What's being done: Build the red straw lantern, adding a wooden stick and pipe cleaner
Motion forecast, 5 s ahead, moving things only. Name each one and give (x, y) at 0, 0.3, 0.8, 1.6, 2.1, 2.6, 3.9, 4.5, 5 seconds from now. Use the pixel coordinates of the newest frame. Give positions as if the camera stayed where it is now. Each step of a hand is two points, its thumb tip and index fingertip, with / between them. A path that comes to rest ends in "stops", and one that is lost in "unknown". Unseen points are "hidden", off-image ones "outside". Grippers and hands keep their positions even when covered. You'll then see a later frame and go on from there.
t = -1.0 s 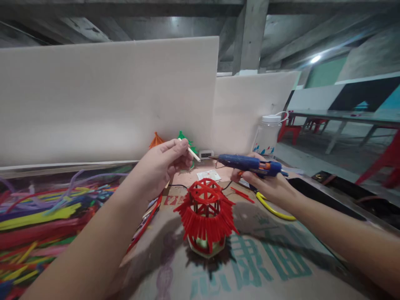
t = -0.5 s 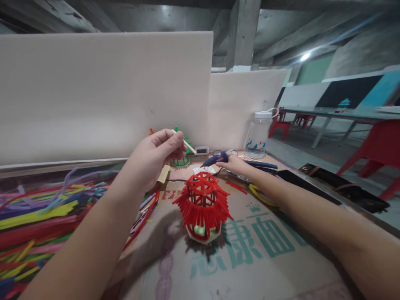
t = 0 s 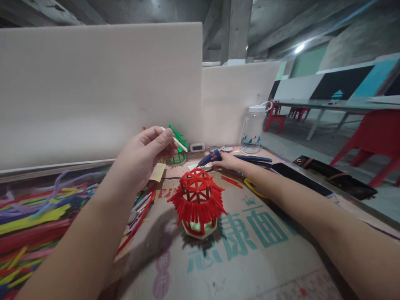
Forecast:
red straw lantern: (198, 203) (198, 203) (201, 204) (213, 225) (214, 222) (216, 219) hidden (216, 216) (216, 216)
short wooden stick: (177, 142) (177, 142) (180, 146) (185, 166) (198, 182) (208, 189) stops
left hand: (179, 129)/(172, 144) (175, 128)/(170, 142) (184, 134)/(175, 148) (188, 156)/(182, 164) (203, 174)/(195, 182) (213, 183)/(206, 193) (210, 181)/(201, 188) (207, 182)/(199, 191) (207, 182)/(199, 190)
right hand: (212, 163)/(212, 159) (217, 166)/(217, 160) (216, 204)/(211, 203) (205, 223)/(196, 218) unknown

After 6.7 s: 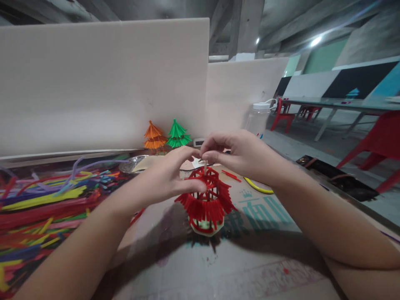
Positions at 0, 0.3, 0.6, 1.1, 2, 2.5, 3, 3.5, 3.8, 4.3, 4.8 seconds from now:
left hand: (204, 182)/(204, 163) (198, 201)/(205, 164) (206, 196)/(209, 162) (202, 164)/(201, 173) (205, 171)/(200, 181) (205, 170)/(199, 182) (205, 169)/(201, 180) (205, 171)/(200, 182) (205, 168)/(200, 180) (204, 165)/(197, 171) (198, 158)/(197, 163)
right hand: (205, 155)/(202, 160) (203, 154)/(202, 160) (204, 153)/(205, 158) (203, 155)/(204, 160) (205, 157)/(206, 163) (202, 156)/(202, 158) (197, 162)/(203, 169) (199, 161)/(205, 170) (198, 156)/(198, 159) (202, 147)/(200, 151) (194, 156)/(192, 156)

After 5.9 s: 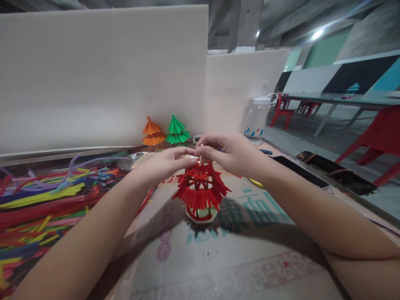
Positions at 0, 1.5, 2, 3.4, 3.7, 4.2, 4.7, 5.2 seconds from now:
left hand: (201, 159)/(203, 157) (195, 151)/(192, 147) (189, 140)/(183, 152) (209, 160)/(209, 171) (209, 159)/(211, 170) (208, 157)/(205, 173) (207, 156)/(207, 168) (207, 159)/(206, 169)
right hand: (196, 149)/(197, 158) (203, 129)/(200, 143) (201, 137)/(191, 143) (202, 152)/(209, 159) (203, 152)/(210, 160) (204, 142)/(203, 147) (202, 139)/(199, 141) (202, 151)/(207, 157)

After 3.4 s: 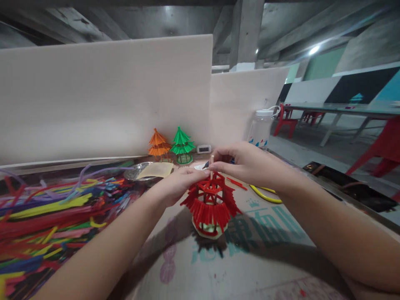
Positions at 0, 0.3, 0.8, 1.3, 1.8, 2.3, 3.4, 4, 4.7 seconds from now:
red straw lantern: (211, 205) (209, 203) (209, 202) (208, 202) (208, 198) stops
short wooden stick: (212, 166) (211, 165) (211, 166) (210, 165) (211, 167) (211, 167) (206, 160) stops
left hand: (216, 173)/(215, 184) (215, 173)/(217, 183) (214, 171)/(211, 186) (213, 169)/(213, 182) (213, 172)/(212, 182) (214, 172)/(211, 185) (195, 155)/(194, 166) (208, 184)/(206, 161) (203, 161)/(205, 144)
right hand: (209, 166)/(215, 172) (210, 166)/(216, 173) (210, 156)/(209, 160) (209, 153)/(205, 154) (209, 164)/(213, 171) (209, 165)/(213, 171) (213, 152)/(206, 150) (212, 152)/(201, 142) (218, 181)/(214, 177)

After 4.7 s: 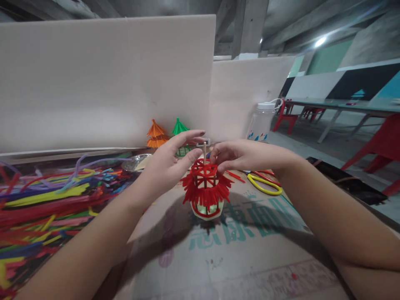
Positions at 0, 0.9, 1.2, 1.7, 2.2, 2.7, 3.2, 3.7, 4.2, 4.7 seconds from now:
red straw lantern: (206, 188) (204, 197) (205, 197) (206, 197) (210, 197) (217, 192) (218, 191) (219, 185) (217, 186) (207, 186)
short wooden stick: (205, 152) (204, 161) (204, 160) (206, 157) (211, 160) (221, 156) (222, 156) (219, 146) (218, 150) (208, 150)
left hand: (203, 151)/(205, 134) (209, 156)/(206, 161) (208, 157)/(204, 165) (209, 156)/(205, 161) (198, 167)/(192, 177) (217, 166)/(221, 176) (218, 167)/(219, 174) (217, 160)/(220, 167) (213, 164)/(215, 174) (194, 171)/(192, 173)
right hand: (217, 171)/(213, 168) (215, 178)/(216, 185) (215, 178)/(216, 185) (217, 151)/(213, 156) (203, 150)/(199, 154) (215, 149)/(216, 156) (219, 153)/(223, 164) (228, 130)/(219, 137) (225, 137)/(218, 140) (220, 145)/(216, 147)

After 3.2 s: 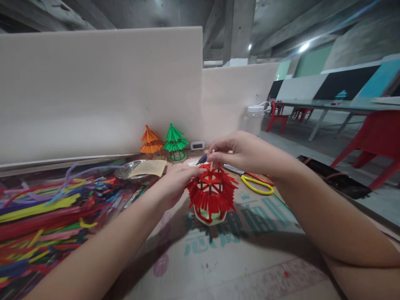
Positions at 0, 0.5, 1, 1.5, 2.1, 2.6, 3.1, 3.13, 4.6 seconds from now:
red straw lantern: (211, 194) (212, 188) (210, 190) (201, 190) stops
short wooden stick: (212, 160) (210, 150) (209, 154) (199, 154) stops
left hand: (210, 170)/(211, 177) (208, 164)/(212, 170) (205, 168)/(208, 178) (186, 176)/(185, 178) (129, 190)/(120, 200) (111, 205)/(116, 206) (131, 213)/(129, 218) (130, 212)/(127, 218) (153, 168)/(154, 178)
right hand: (209, 157)/(214, 167) (217, 135)/(210, 141) (215, 142)/(209, 144) (211, 149)/(207, 151) (225, 178)/(232, 186) (222, 185)/(226, 188) (223, 188)/(225, 190) (223, 188)/(225, 190) (215, 205)/(209, 196)

